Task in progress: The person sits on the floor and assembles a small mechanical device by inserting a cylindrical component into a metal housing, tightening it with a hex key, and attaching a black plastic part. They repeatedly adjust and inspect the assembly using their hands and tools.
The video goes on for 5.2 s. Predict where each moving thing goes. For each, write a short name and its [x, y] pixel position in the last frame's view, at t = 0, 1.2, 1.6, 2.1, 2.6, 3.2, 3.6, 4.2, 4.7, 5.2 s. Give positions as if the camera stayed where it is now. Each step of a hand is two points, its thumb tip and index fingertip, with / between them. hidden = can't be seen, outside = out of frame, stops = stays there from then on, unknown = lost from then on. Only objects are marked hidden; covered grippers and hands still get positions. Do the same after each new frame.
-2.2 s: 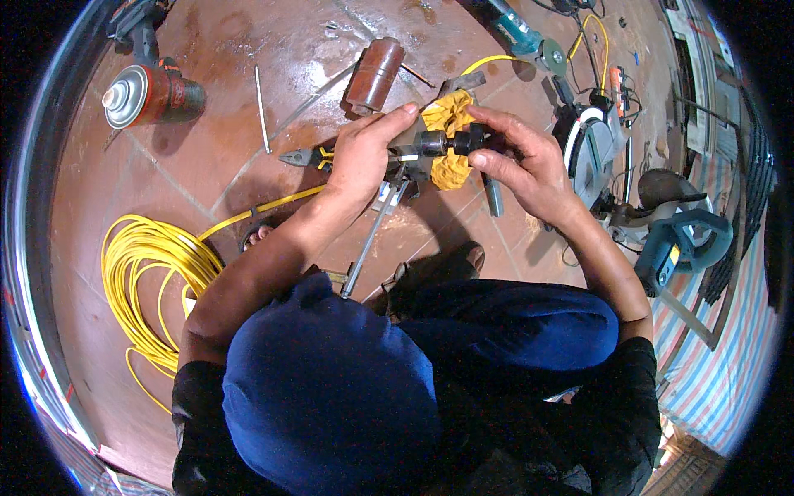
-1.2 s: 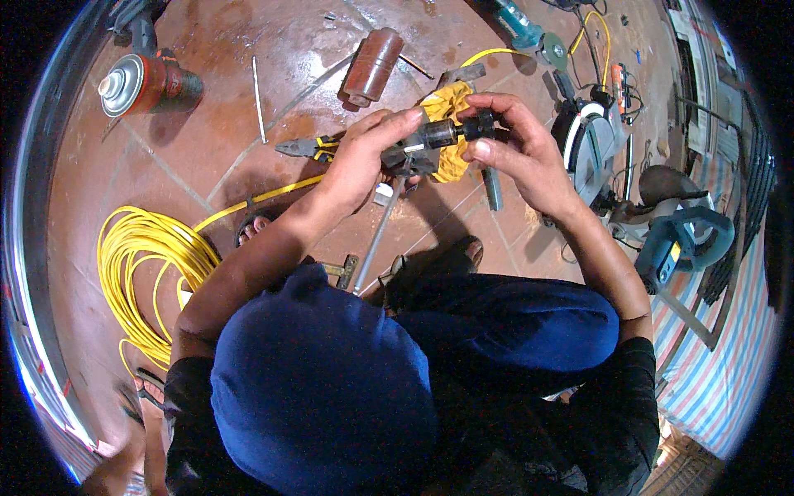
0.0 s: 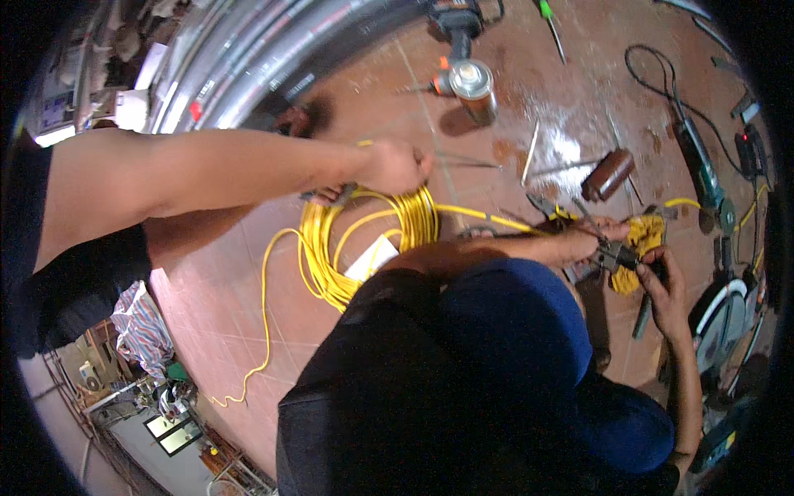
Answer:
metal housing block with cylindrical shaft: [609, 254] [601, 231] [561, 210] [487, 211] [502, 187] [595, 237] [602, 241] [597, 247] [598, 242] [599, 238]
black plastic knob: [646, 265] hidden hidden hidden [626, 266] [626, 266] hidden hidden hidden hidden
long steel hex key: [591, 221] [610, 308] [619, 291] [613, 274] [607, 256] stops
long steel hex key: [465, 164] [465, 164] [465, 164] [500, 173] [579, 197] [646, 237] [624, 284] [625, 290] [620, 283] [619, 275]
left hand: [624, 230]/[620, 243] [612, 232]/[611, 220] [560, 186]/[567, 187] [470, 186]/[485, 193] [488, 163]/[512, 176] [600, 184]/[611, 214] [609, 189]/[617, 219] [607, 195]/[616, 224] [605, 191]/[613, 218] [607, 192]/[610, 215]
right hand: [644, 269]/[647, 264] [594, 267]/[591, 286] [616, 266]/[623, 270] [527, 183]/[531, 171] [571, 175]/[568, 177] [656, 231]/[645, 226] [634, 273]/[637, 255] [621, 275]/[632, 263] [616, 269]/[632, 259] [615, 258]/[627, 249]

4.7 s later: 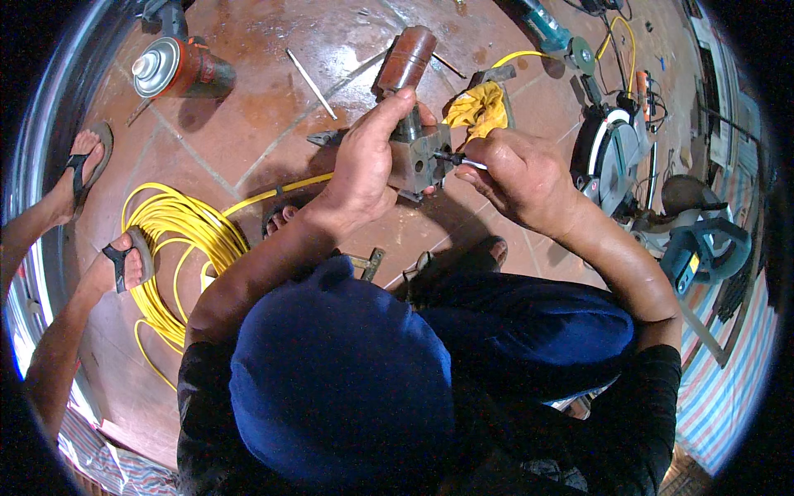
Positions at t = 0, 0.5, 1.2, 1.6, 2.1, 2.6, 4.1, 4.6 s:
metal housing block with cylindrical shaft: [418, 157] [417, 152] [399, 94] [413, 99] [386, 121] [406, 141] [329, 70] [432, 180]
long steel hex key: [475, 165] [464, 153] [467, 186] [477, 194] [463, 185] [453, 215] [406, 104] [533, 164]
left hand: [398, 90]/[427, 117] [402, 90]/[421, 115] [401, 57]/[397, 64] [426, 80]/[413, 71] [364, 69]/[382, 90] [406, 86]/[409, 110] [290, 36]/[313, 48] [448, 127]/[446, 146]
right hand: [459, 181]/[478, 158] [451, 171]/[464, 149] [460, 89]/[444, 113] [469, 101]/[444, 126] [428, 213]/[420, 120] [438, 224]/[470, 189] [413, 182]/[416, 139] [495, 66]/[509, 67]

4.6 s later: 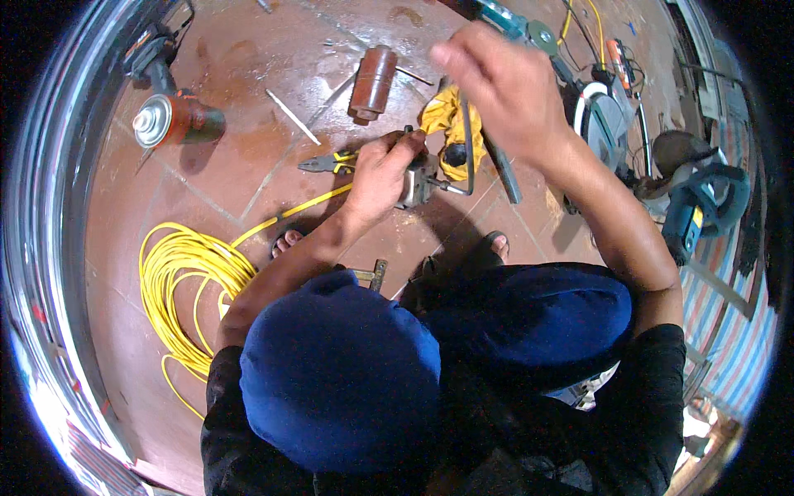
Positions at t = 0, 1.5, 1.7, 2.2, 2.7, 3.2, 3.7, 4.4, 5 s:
metal housing block with cylindrical shaft: [413, 185] [378, 56] [438, 135] [386, 208] [390, 139] [370, 73] [363, 113] [362, 117] [366, 131]
long steel hex key: [468, 143] [407, 123] [467, 195] [444, 157] [446, 94] [435, 131] [419, 179] [406, 171] [411, 208]
left hand: [417, 133]/[422, 151] [380, 69]/[356, 48] [429, 157]/[420, 122] [403, 155]/[417, 182] [363, 84]/[407, 111] [368, 29]/[364, 42] [357, 86]/[352, 89] [305, 98]/[340, 94] [319, 95]/[347, 107]
right hand: [434, 68]/[452, 64] [391, 78]/[396, 110] [407, 161]/[421, 177] [443, 208]/[448, 176] [427, 106]/[445, 97] [429, 56]/[399, 85] [413, 109]/[387, 143] [378, 142]/[370, 136] [383, 129]/[387, 159]

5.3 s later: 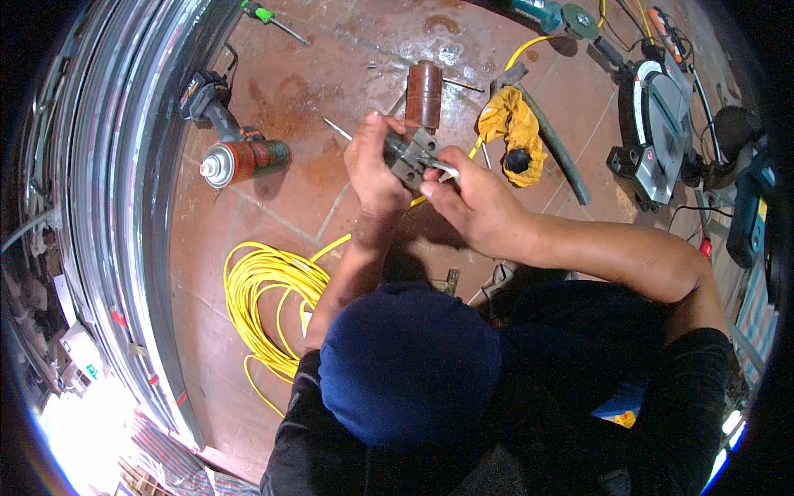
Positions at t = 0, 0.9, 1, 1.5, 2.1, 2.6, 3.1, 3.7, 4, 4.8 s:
metal housing block with cylindrical shaft: [414, 156] [431, 51] [427, 54] [441, 196] [454, 161] [415, 105] [433, 123] [456, 135] [457, 142] [467, 165]
long steel hex key: [449, 170] [472, 151] [465, 140] [481, 212] [493, 123] [485, 139] [486, 135] [519, 139] [506, 149] [512, 168]
left hand: [372, 118]/[400, 132] [444, 54]/[414, 44] [442, 64]/[415, 49] [454, 180]/[439, 176] [433, 113]/[460, 120] [374, 72]/[392, 84] [365, 107]/[414, 100] [411, 118]/[468, 104] [419, 116]/[469, 108] [425, 114]/[488, 135]
right hand: [419, 176]/[429, 168] [464, 95]/[454, 124] [443, 129]/[441, 144] [514, 207]/[511, 198] [509, 128]/[536, 114] [479, 109]/[462, 164] [445, 132]/[463, 161] [491, 146]/[506, 156] [483, 159]/[504, 162] [490, 179]/[506, 180]

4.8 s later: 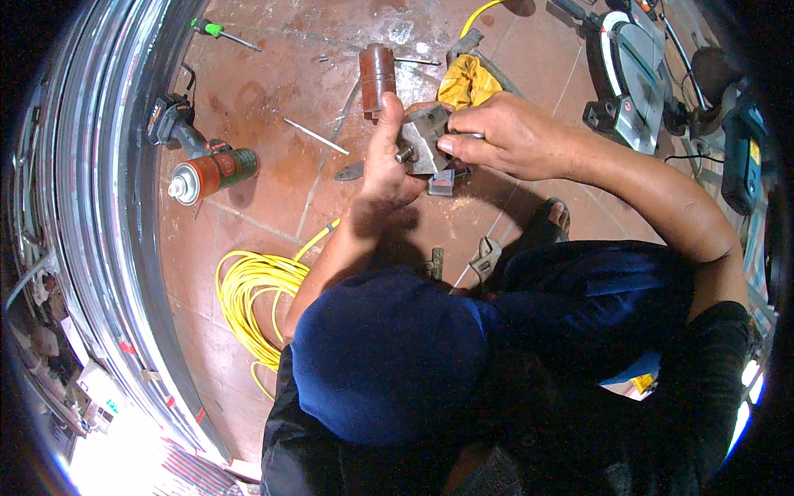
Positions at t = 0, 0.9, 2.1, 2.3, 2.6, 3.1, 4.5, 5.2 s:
metal housing block with cylindrical shaft: [426, 140] [390, 138] [278, 68] [271, 79] [280, 73] [291, 71] [298, 73] [303, 72]
black plastic knob: [484, 128] [484, 128] [379, 66] [369, 70] [365, 71] [382, 73] [370, 78] [370, 86]
long steel hex key: [469, 135] [462, 102] [245, 3] [224, 24] [222, 27] [231, 20] [262, 22] [271, 20]
left hand: [372, 96]/[443, 106] [342, 116]/[406, 107] [261, 59]/[248, 60] [259, 66]/[244, 69] [272, 62]/[250, 70] [284, 57]/[258, 60] [284, 65]/[272, 65] [289, 60]/[277, 62]
right hand: [445, 150]/[467, 149] [482, 44]/[488, 45] [372, 107]/[361, 41] [367, 110]/[349, 46] [375, 101]/[343, 43] [381, 22]/[365, 60] [381, 113]/[378, 42] [380, 119]/[367, 57]

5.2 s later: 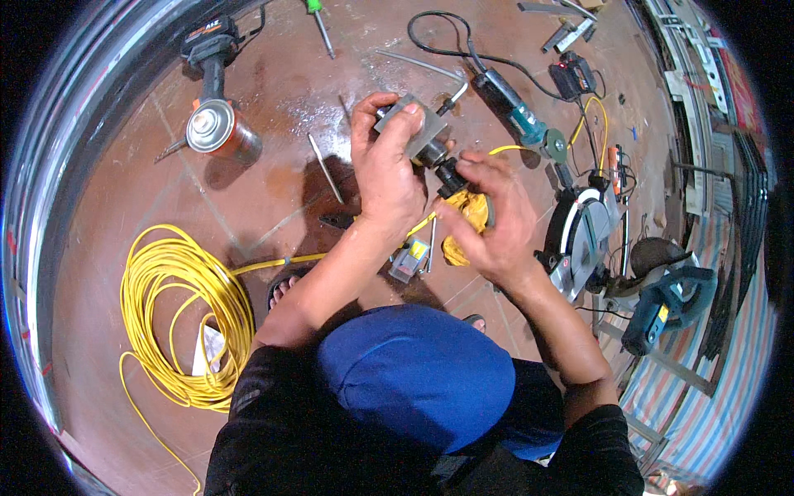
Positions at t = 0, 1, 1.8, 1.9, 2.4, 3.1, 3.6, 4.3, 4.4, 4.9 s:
metal housing block with cylindrical shaft: [411, 126] [425, 136] [406, 193] [406, 198] [390, 198] [456, 258] [463, 269] [467, 222] [468, 210] [427, 203]
black plastic knob: [452, 179] [463, 182] [433, 229] [431, 233] [422, 235] [433, 296] [440, 305] [443, 267] [448, 255] [405, 245]
long steel hex key: [429, 67] [444, 77] [413, 143] [421, 139] [422, 131] [524, 251] [524, 254] [501, 223] [494, 209] [484, 192]
left hand: [415, 110]/[394, 98] [430, 121]/[410, 105] [367, 160]/[387, 168] [369, 157]/[388, 167] [359, 152]/[386, 158] [475, 204]/[491, 240] [466, 222]/[482, 268] [459, 185]/[478, 222] [464, 182]/[475, 207] [414, 164]/[439, 202]
right hand: [443, 208]/[469, 159] [462, 183]/[463, 169] [414, 241]/[434, 228] [408, 242]/[426, 232] [401, 235]/[399, 240] [491, 287]/[505, 268] [500, 285]/[510, 269] [501, 227]/[506, 219] [497, 209]/[497, 213] [491, 205]/[468, 229]

